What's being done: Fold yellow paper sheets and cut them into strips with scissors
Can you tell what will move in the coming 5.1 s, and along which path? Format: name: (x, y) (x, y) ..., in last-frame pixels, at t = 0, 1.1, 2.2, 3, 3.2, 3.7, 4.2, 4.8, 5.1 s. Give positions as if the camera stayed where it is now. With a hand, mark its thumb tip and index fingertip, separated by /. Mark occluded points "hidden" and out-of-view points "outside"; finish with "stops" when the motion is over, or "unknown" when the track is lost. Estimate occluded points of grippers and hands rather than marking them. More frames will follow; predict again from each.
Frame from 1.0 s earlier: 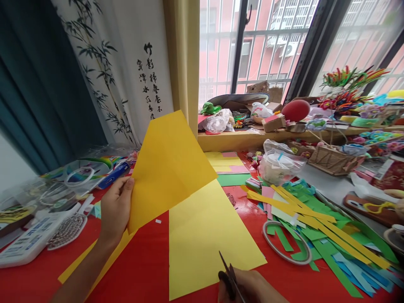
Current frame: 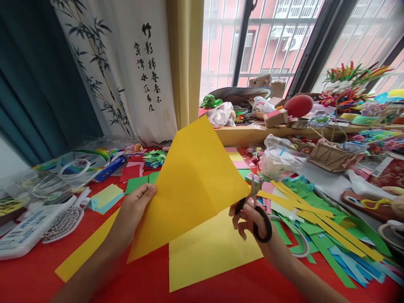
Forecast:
folded golden-yellow paper sheet: (189, 187) (189, 204) (185, 158) (192, 161) (192, 160) (191, 158) (197, 166) (200, 171) (201, 174)
black-handled scissors: (254, 209) (246, 204) (230, 238) (230, 237) (230, 236) (227, 235) stops
left hand: (157, 188)/(161, 187) (174, 193)/(174, 196) (147, 176)/(150, 175) (153, 181)/(156, 184) (153, 181)/(156, 184) (153, 181)/(156, 183) (158, 183)/(160, 185) (161, 186)/(163, 188) (163, 187)/(165, 185)
right hand: (241, 206)/(236, 211) (235, 203)/(237, 207) (217, 247)/(232, 254) (215, 246)/(231, 254) (215, 248)/(233, 257) (213, 241)/(232, 257) (213, 240)/(232, 257) (212, 240)/(229, 259) (212, 239)/(228, 256)

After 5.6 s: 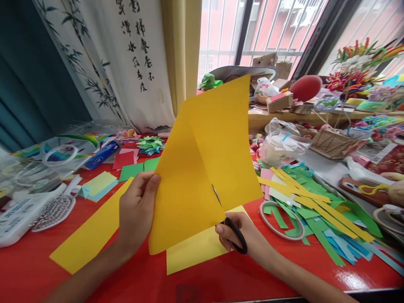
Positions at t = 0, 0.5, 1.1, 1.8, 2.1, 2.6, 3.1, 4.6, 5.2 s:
folded golden-yellow paper sheet: (203, 165) (202, 172) (201, 183) (199, 192) (198, 193) (199, 196) (199, 203) (201, 216) (193, 191)
black-handled scissors: (228, 221) (228, 222) (231, 220) (230, 219) (231, 220) (233, 217) (236, 216) (235, 213) (232, 217)
left hand: (158, 176)/(160, 177) (160, 178)/(161, 179) (166, 182)/(166, 184) (169, 183)/(169, 179) (170, 183)/(170, 179) (173, 187)/(173, 181) (177, 188)/(176, 186) (186, 196)/(183, 202) (174, 182)/(175, 185)
right hand: (212, 226)/(225, 241) (213, 226)/(228, 245) (221, 228)/(232, 249) (216, 224)/(232, 247) (215, 224)/(234, 247) (219, 220)/(235, 237) (220, 220)/(237, 232) (221, 214)/(230, 230) (224, 215)/(227, 245)

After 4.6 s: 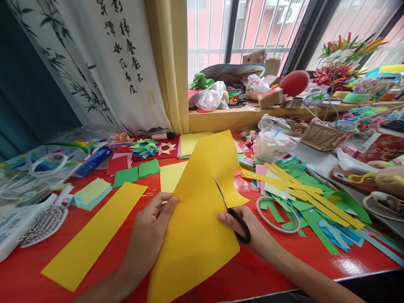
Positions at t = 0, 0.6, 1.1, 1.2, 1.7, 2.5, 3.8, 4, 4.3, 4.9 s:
folded golden-yellow paper sheet: (197, 217) (188, 193) (184, 200) (186, 195) (187, 206) (175, 202) (179, 226) (179, 226) (179, 228) (180, 230)
black-handled scissors: (230, 211) (227, 216) (229, 161) (229, 167) (228, 171) (212, 198) (209, 202) stops
left hand: (180, 198)/(179, 204) (168, 185)/(171, 188) (174, 196)/(174, 188) (173, 196)/(176, 187) (181, 188)/(182, 186) (173, 174)/(176, 169) (182, 185)/(185, 180) (181, 186)/(184, 179) (181, 185)/(184, 178) (185, 187)/(188, 183)
right hand: (217, 214)/(227, 229) (220, 215)/(224, 244) (221, 161)/(222, 169) (219, 167)/(222, 169) (219, 180)/(219, 176) (200, 203)/(213, 217) (197, 205)/(213, 217) (198, 208)/(214, 217) (197, 209)/(207, 220) (198, 208)/(210, 218)

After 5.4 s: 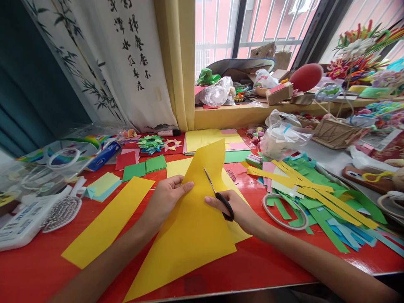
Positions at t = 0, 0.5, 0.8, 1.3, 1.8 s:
folded golden-yellow paper sheet: (189, 222) (191, 224) (191, 226) (195, 232) (197, 235)
left hand: (196, 183)/(198, 180) (198, 184)/(200, 184) (200, 187)/(201, 189) (204, 191)/(201, 196) (208, 193)/(202, 199)

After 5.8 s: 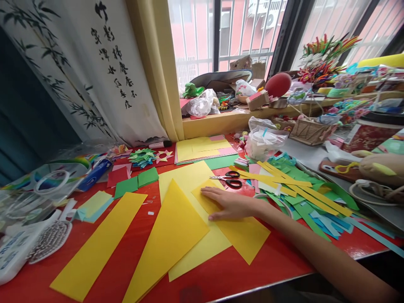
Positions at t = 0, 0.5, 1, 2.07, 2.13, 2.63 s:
folded golden-yellow paper sheet: (172, 234) (172, 234) (172, 234) (157, 212) (154, 218) (180, 214)
right hand: (212, 218)/(201, 191) (208, 215)/(200, 188) (204, 209)/(200, 187) (198, 206)/(197, 181) (200, 202)/(199, 177) (210, 189)/(201, 185)

